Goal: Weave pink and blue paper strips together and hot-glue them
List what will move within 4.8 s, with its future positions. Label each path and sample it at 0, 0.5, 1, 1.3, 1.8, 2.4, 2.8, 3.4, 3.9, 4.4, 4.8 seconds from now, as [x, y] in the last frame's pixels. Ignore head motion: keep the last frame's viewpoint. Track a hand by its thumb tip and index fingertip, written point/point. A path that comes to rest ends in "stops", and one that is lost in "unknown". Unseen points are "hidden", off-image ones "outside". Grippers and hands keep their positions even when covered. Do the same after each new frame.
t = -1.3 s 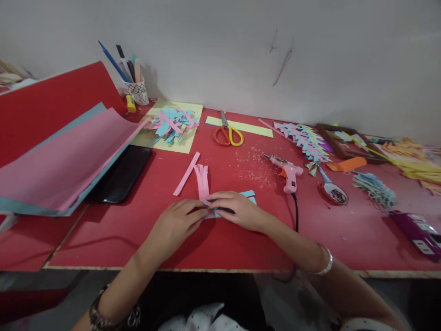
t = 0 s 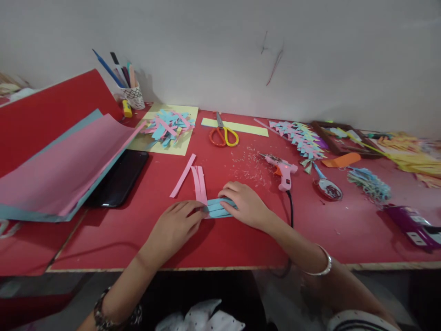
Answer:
folded pink paper strip: [183, 176] [182, 176] [201, 155] stops
left hand: [199, 216]/[206, 216] [195, 217]/[204, 217] [195, 217]/[204, 216] [194, 217]/[206, 217] [194, 217]/[205, 215] [195, 217]/[205, 216] [197, 218]/[205, 211] [197, 218]/[204, 215] [199, 219]/[204, 217] [208, 210]/[200, 202] [202, 198]/[196, 202]
right hand: [219, 202]/[218, 200] [210, 165]/[189, 170] [215, 166]/[210, 170] [223, 175]/[218, 176] [235, 203]/[232, 203] [230, 205]/[230, 204] [234, 199]/[235, 204] [239, 187]/[239, 190] [216, 182]/[220, 188] [209, 189]/[213, 194] [216, 203]/[216, 200]

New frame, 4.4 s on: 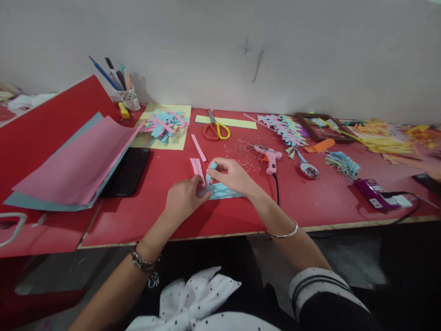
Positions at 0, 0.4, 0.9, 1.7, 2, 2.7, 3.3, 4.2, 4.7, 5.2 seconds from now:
left hand: [208, 193]/[200, 188] [201, 183]/[196, 188] [201, 180]/[192, 190] [200, 181]/[198, 185] [200, 182]/[197, 186] [201, 182]/[199, 184] [203, 182]/[200, 184] [201, 183]/[199, 188] [200, 190]/[205, 185] [202, 202]/[205, 187]
right hand: [207, 172]/[211, 176] [213, 183]/[214, 182] [219, 192]/[220, 189] [227, 186]/[222, 183] [229, 187]/[223, 187] [223, 181]/[223, 171] [216, 189]/[214, 186] [210, 190]/[205, 183] [214, 189]/[206, 183] [217, 187]/[215, 181]

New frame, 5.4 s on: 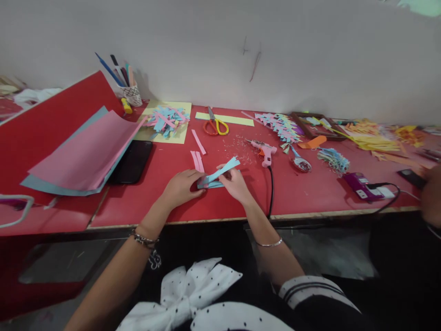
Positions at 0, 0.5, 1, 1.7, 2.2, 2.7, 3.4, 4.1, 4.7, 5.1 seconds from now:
left hand: [203, 189]/[205, 180] [203, 187]/[205, 179] [203, 188]/[209, 185] [208, 182]/[202, 181] [204, 171]/[197, 177] [204, 170]/[198, 174] [213, 176]/[205, 174] [207, 171]/[201, 177] stops
right hand: [219, 175]/[217, 170] [225, 170]/[225, 166] [223, 178]/[222, 171] [224, 163]/[219, 167] [223, 177]/[222, 175] [225, 174]/[222, 175] [216, 171]/[210, 170] [230, 173]/[217, 165] [216, 184]/[212, 183] [229, 180]/[221, 177]

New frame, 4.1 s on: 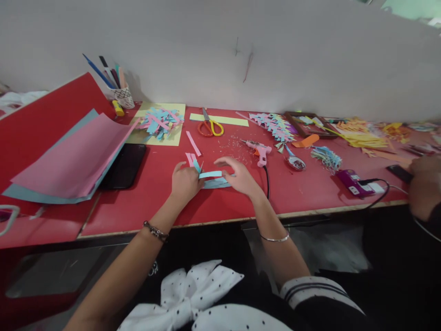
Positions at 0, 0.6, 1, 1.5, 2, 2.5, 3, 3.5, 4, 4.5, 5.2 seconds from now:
folded pink paper strip: [194, 143] [194, 143] [194, 143] [194, 143] [194, 143] [193, 148] [216, 139] [211, 152] [210, 175] [207, 188] [211, 186]
woven bunch of blue and pink paper strips: [209, 180] [208, 179] [208, 179] [207, 178] [205, 171] [203, 171] [204, 171] [204, 172] [202, 172] [205, 175] [214, 179]
left hand: [202, 173]/[197, 179] [202, 172]/[197, 181] [202, 173]/[200, 181] [208, 175]/[204, 181] [204, 173]/[204, 180] [203, 173]/[203, 181] [204, 173]/[202, 181] [203, 174]/[203, 180] [201, 173]/[201, 181] [201, 174]/[203, 178] [205, 186]/[208, 179]
right hand: [226, 175]/[213, 167] [212, 186]/[208, 185] [225, 181]/[216, 178] [212, 171]/[212, 175] [210, 151]/[201, 149] [196, 152]/[195, 153] [220, 144]/[213, 145] [219, 159]/[219, 158] [215, 186]/[214, 189] [211, 198]/[207, 199] [217, 192]/[212, 194]

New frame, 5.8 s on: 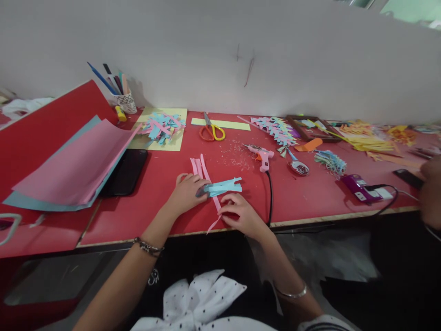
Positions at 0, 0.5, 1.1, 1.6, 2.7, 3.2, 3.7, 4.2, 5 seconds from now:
folded pink paper strip: [216, 202] [215, 207] [215, 207] [215, 207] [215, 207] [215, 207] [215, 207] [211, 211] [211, 215]
left hand: [204, 192]/[208, 186] [207, 192]/[209, 186] [215, 197]/[209, 185] [211, 198]/[207, 187] [209, 198]/[205, 185] [200, 196]/[206, 192] stops
right hand: [221, 217]/[217, 219] [215, 193]/[213, 188] [217, 186]/[218, 190] [225, 184]/[227, 188] [233, 185]/[234, 187] [232, 186]/[230, 181] [220, 252]/[207, 219] [217, 234]/[208, 233] [227, 187]/[223, 191]

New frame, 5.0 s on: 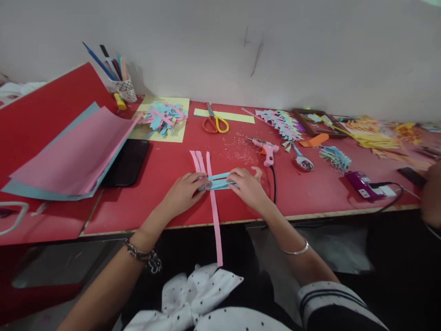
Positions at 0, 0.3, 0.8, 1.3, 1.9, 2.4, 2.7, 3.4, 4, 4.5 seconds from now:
folded pink paper strip: [214, 207] [214, 207] [214, 207] [214, 207] [214, 207] [214, 207] [214, 207] [216, 195] [219, 177] [210, 167]
left hand: [204, 189]/[210, 183] [213, 189]/[209, 184] [207, 182]/[208, 180] [203, 180]/[205, 178] [203, 180]/[206, 179] [206, 178]/[202, 184] [203, 174]/[200, 187] stops
right hand: [230, 181]/[226, 184] [223, 173]/[220, 179] [229, 170]/[224, 171] [229, 176]/[223, 175] [226, 175]/[224, 178] [204, 168]/[204, 171] [221, 165]/[209, 161] [216, 198]/[214, 201] [218, 177]/[218, 179] [210, 174]/[211, 172]

